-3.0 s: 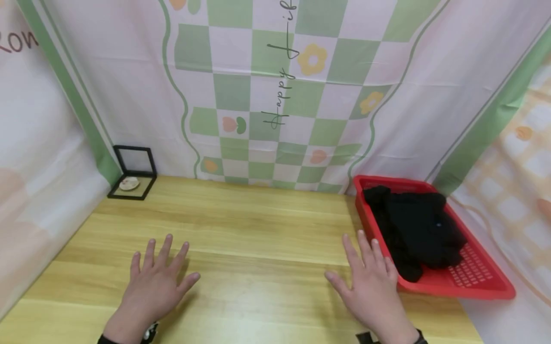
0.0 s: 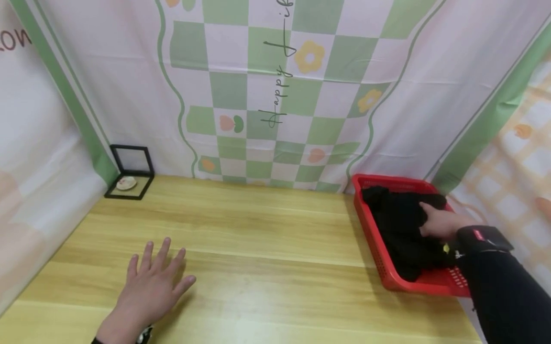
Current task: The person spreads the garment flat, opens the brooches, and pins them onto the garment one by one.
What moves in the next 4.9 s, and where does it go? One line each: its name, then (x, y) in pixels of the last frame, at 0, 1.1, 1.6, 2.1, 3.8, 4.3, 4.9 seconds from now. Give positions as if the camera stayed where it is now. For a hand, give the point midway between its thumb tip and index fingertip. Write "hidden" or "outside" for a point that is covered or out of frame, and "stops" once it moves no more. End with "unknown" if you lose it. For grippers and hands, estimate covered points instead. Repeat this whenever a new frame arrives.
black button-up shirt: (408, 229) hidden (418, 199) (405, 236) hidden (398, 209) (442, 141)

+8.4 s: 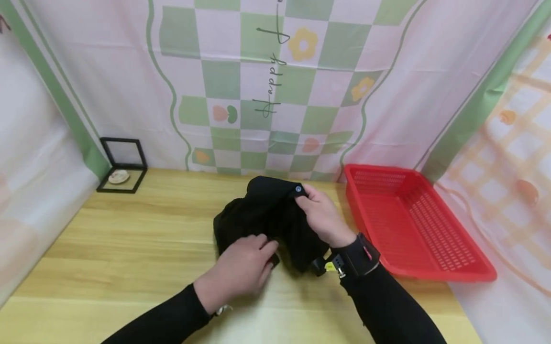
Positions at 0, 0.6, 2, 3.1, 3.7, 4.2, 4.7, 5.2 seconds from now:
black button-up shirt: (269, 218) (277, 215) (276, 220) (270, 246) (276, 227) (271, 234) (270, 237) (271, 229)
left hand: (279, 245) (237, 214) (215, 199) (259, 211) (255, 223) (227, 198) (240, 205) (231, 200)
right hand: (302, 196) (311, 189) (318, 218) (257, 213) (295, 185) (310, 190) (320, 186) (331, 174)

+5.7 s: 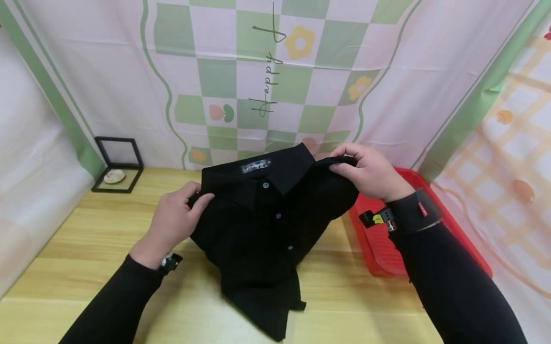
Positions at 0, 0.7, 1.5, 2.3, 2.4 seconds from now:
black button-up shirt: (263, 229) (262, 232) (260, 223) (293, 225) hidden
left hand: (220, 197) (217, 202) (203, 193) (262, 236) unknown
right hand: (341, 166) (350, 163) (358, 149) (379, 124) unknown

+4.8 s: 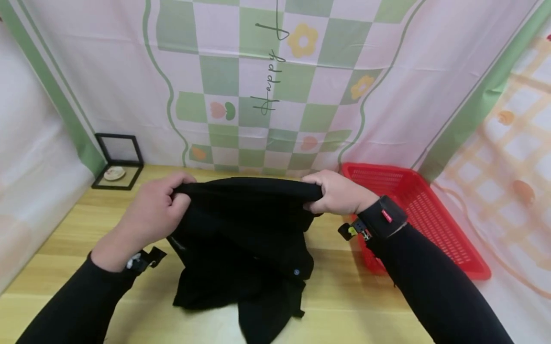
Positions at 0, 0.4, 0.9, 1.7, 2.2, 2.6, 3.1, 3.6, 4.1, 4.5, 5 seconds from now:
black button-up shirt: (251, 244) (245, 239) (244, 233) (248, 241) (254, 245) (251, 245) (244, 245) (243, 248) (241, 242) (240, 241) (241, 237)
left hand: (199, 193) (179, 184) (154, 180) (137, 186) (150, 206) (130, 206) (108, 207) (139, 179) (147, 227) (155, 240) (158, 231)
right hand: (314, 206) (336, 210) (350, 185) (357, 192) (361, 202) (374, 204) (372, 192) (354, 191) (319, 216) (312, 246) (300, 289)

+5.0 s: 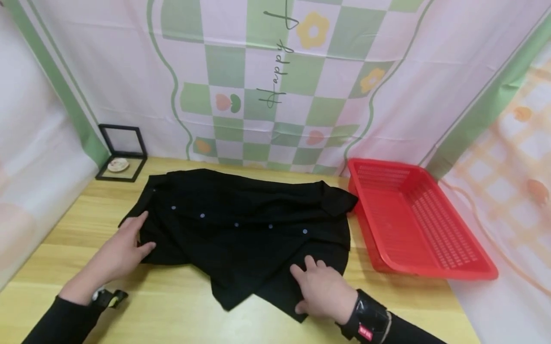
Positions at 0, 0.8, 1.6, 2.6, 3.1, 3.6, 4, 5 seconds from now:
black button-up shirt: (245, 233) (247, 226) (246, 214) (248, 214) (247, 217) (248, 219) (246, 214) (244, 211)
left hand: (161, 225) (174, 228) (181, 228) (182, 216) (181, 216) (179, 216) (178, 217) (160, 203)

